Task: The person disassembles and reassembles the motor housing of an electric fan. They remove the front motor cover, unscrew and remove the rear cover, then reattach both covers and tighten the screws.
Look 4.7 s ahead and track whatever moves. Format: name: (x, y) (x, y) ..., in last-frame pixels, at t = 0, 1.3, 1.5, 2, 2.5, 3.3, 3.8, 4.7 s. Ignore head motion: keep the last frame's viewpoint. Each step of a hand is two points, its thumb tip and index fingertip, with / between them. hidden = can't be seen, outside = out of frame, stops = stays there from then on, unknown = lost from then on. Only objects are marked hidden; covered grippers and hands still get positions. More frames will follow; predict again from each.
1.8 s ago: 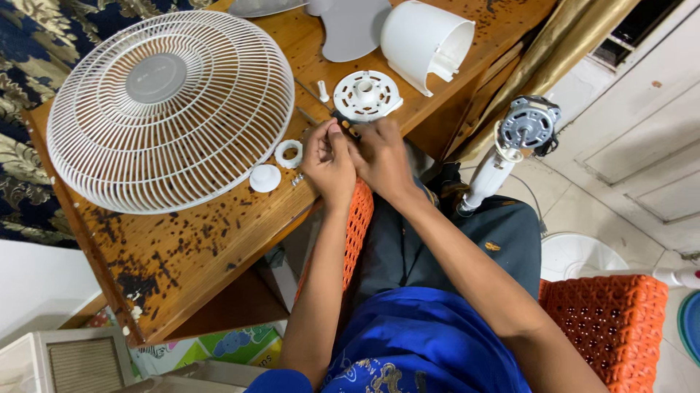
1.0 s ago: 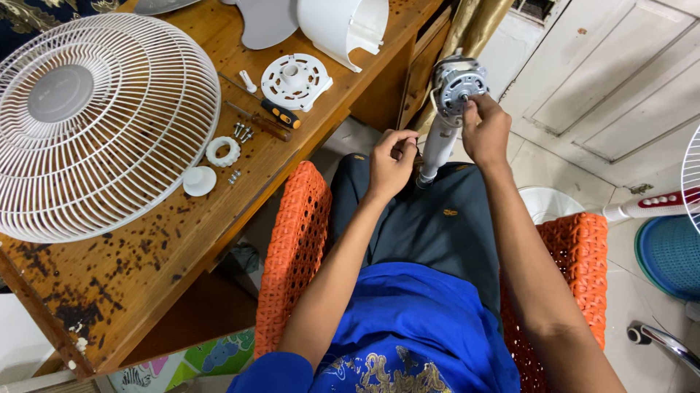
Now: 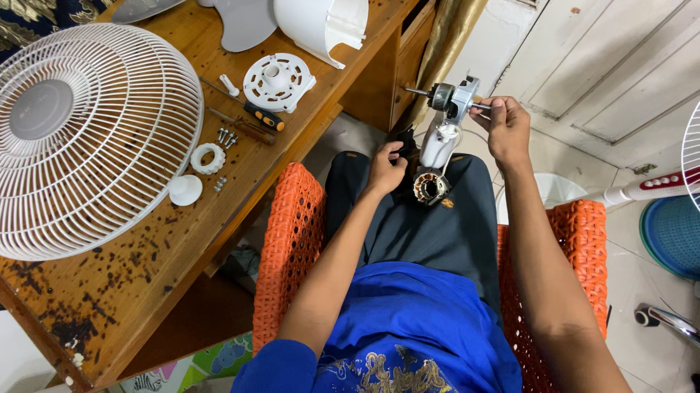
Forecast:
metal fan motor housing with rotor on white stand: (456, 99) (436, 95) (440, 89) (440, 89) (440, 89) (439, 82) (448, 96) (450, 103)
motor stator with copper windings: (430, 188) (416, 182) (420, 177) (415, 158) (400, 136) (391, 134) (390, 123) (402, 110)
left hand: (402, 160)/(401, 144) (416, 168)/(421, 166) (419, 163)/(425, 160) (415, 142)/(418, 134) (365, 146)/(369, 156) (372, 127)/(389, 124) (374, 105)/(393, 108) (387, 95)/(410, 97)
right hand: (498, 98)/(483, 105) (483, 108)/(469, 110) (450, 141)/(440, 151) (417, 138)/(406, 140) (423, 124)/(416, 118) (425, 92)/(454, 53) (445, 108)/(460, 70) (439, 122)/(451, 81)

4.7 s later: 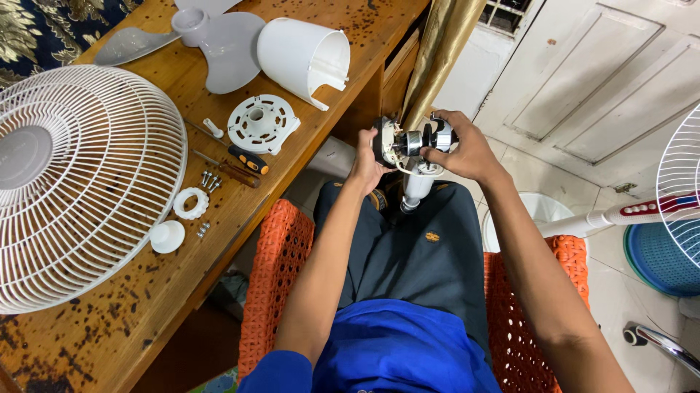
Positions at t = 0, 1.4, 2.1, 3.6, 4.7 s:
motor stator with copper windings: (387, 142) (410, 144) (421, 142) (424, 139) (427, 134)
left hand: (373, 126)/(396, 127) (403, 146)/(399, 127) (414, 148)/(380, 121) (418, 119)/(413, 153) (418, 131)/(429, 133)
right hand: (424, 155)/(435, 114) (429, 168)/(436, 116) (435, 165)/(442, 118) (433, 162)/(441, 130) (433, 153)/(443, 116)

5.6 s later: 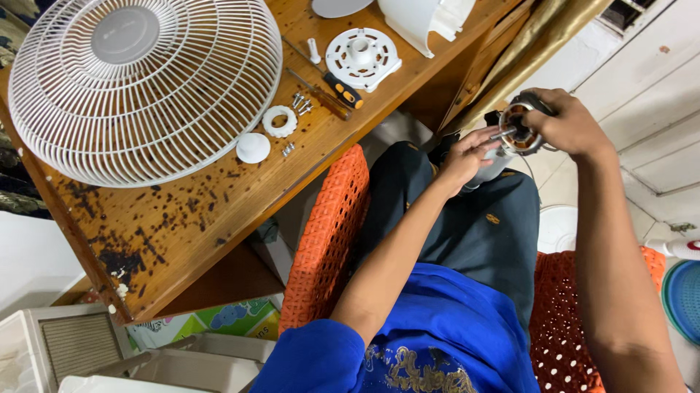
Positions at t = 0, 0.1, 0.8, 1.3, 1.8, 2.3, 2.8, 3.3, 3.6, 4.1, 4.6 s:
metal fan motor housing with rotor on white stand: (533, 120) (530, 120) (534, 122) (532, 120) (536, 118) (530, 113) (528, 114) (527, 113) stops
left hand: (484, 149)/(495, 131) (481, 142)/(486, 131) (519, 138)/(512, 98) (524, 130)/(513, 103) (517, 134)/(515, 101) (513, 135)/(501, 104) (513, 136)/(497, 108) (513, 133)/(499, 104) (510, 143)/(498, 104) (501, 137)/(500, 102) (497, 128)/(498, 96)
right hand: (529, 115)/(524, 97) (532, 118)/(522, 102) (540, 125)/(532, 103) (549, 134)/(539, 106) (551, 143)/(548, 111) (544, 130)/(548, 105) (539, 136)/(549, 111) (534, 133)/(542, 112) (534, 130)/(547, 105) (532, 130)/(550, 107) (524, 125)/(550, 97)

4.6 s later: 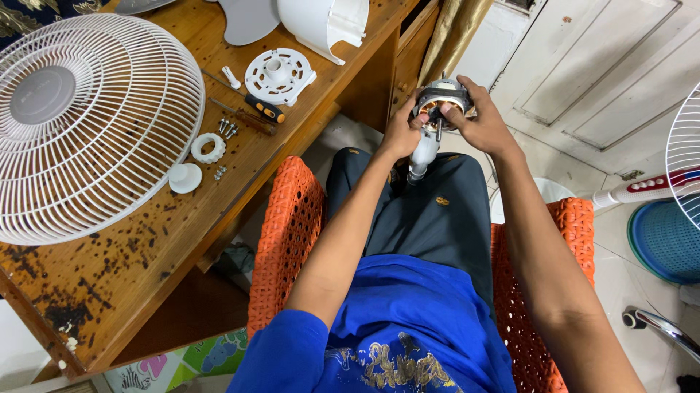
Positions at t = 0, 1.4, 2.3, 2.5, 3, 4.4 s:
metal fan motor housing with rotor on white stand: (443, 92) (449, 92) (449, 79) (448, 73) (454, 63) (485, 58)
motor stator with copper windings: (442, 105) (440, 104) (441, 91) (440, 84) (447, 75) (479, 70)
left hand: (426, 115)/(419, 86) (438, 126)/(423, 101) (427, 111)/(415, 96) (427, 105)/(416, 91) (438, 93)/(422, 80) (471, 87)/(459, 70)
right hand: (443, 107)/(459, 77) (437, 97)/(457, 76) (438, 83)/(452, 68) (436, 74)/(452, 59) (444, 62)/(457, 48) (479, 60)/(495, 40)

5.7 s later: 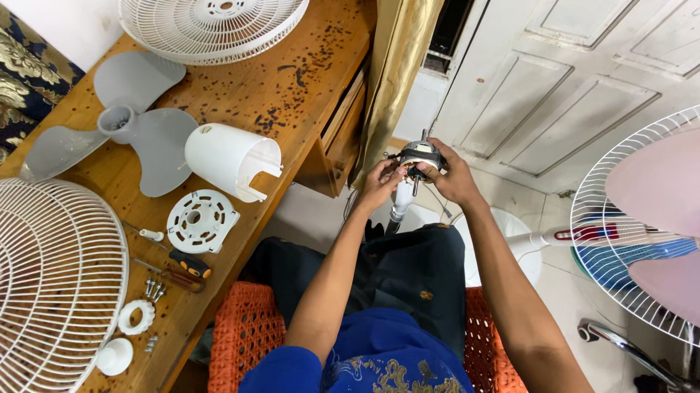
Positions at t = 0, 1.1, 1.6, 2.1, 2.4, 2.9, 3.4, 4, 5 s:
left hand: (402, 171)/(398, 164) (405, 150)/(406, 146) (406, 151)/(407, 151) (417, 159)/(407, 138) (428, 167)/(411, 154) (435, 176)/(411, 161) (414, 171)/(405, 144) (408, 166)/(406, 142) (406, 164)/(405, 139)
right hand: (419, 167)/(428, 143) (421, 164)/(427, 140) (424, 163)/(429, 141) (427, 161)/(432, 136) (437, 155)/(437, 137) (449, 157)/(437, 147) (439, 163)/(434, 146) stops

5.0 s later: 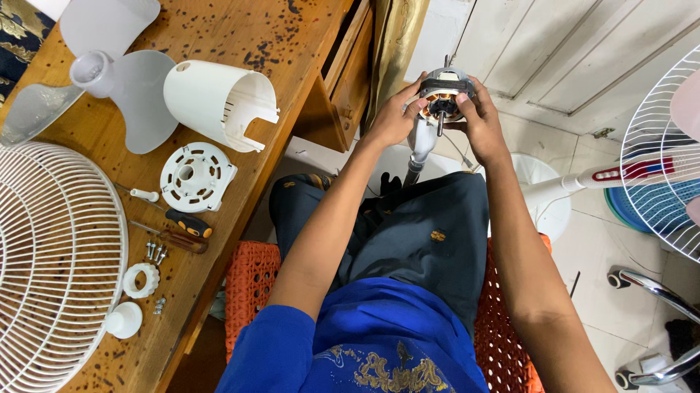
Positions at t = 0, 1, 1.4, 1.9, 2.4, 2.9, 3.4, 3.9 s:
left hand: (426, 102)/(426, 71) (422, 126)/(409, 92) (419, 120)/(419, 96) (428, 111)/(428, 83) (439, 111)/(434, 84) (434, 113)/(427, 77) stops
right hand: (461, 97)/(462, 78) (442, 106)/(462, 92) (451, 104)/(467, 79) (455, 104)/(462, 80) (462, 103)/(466, 81) stops

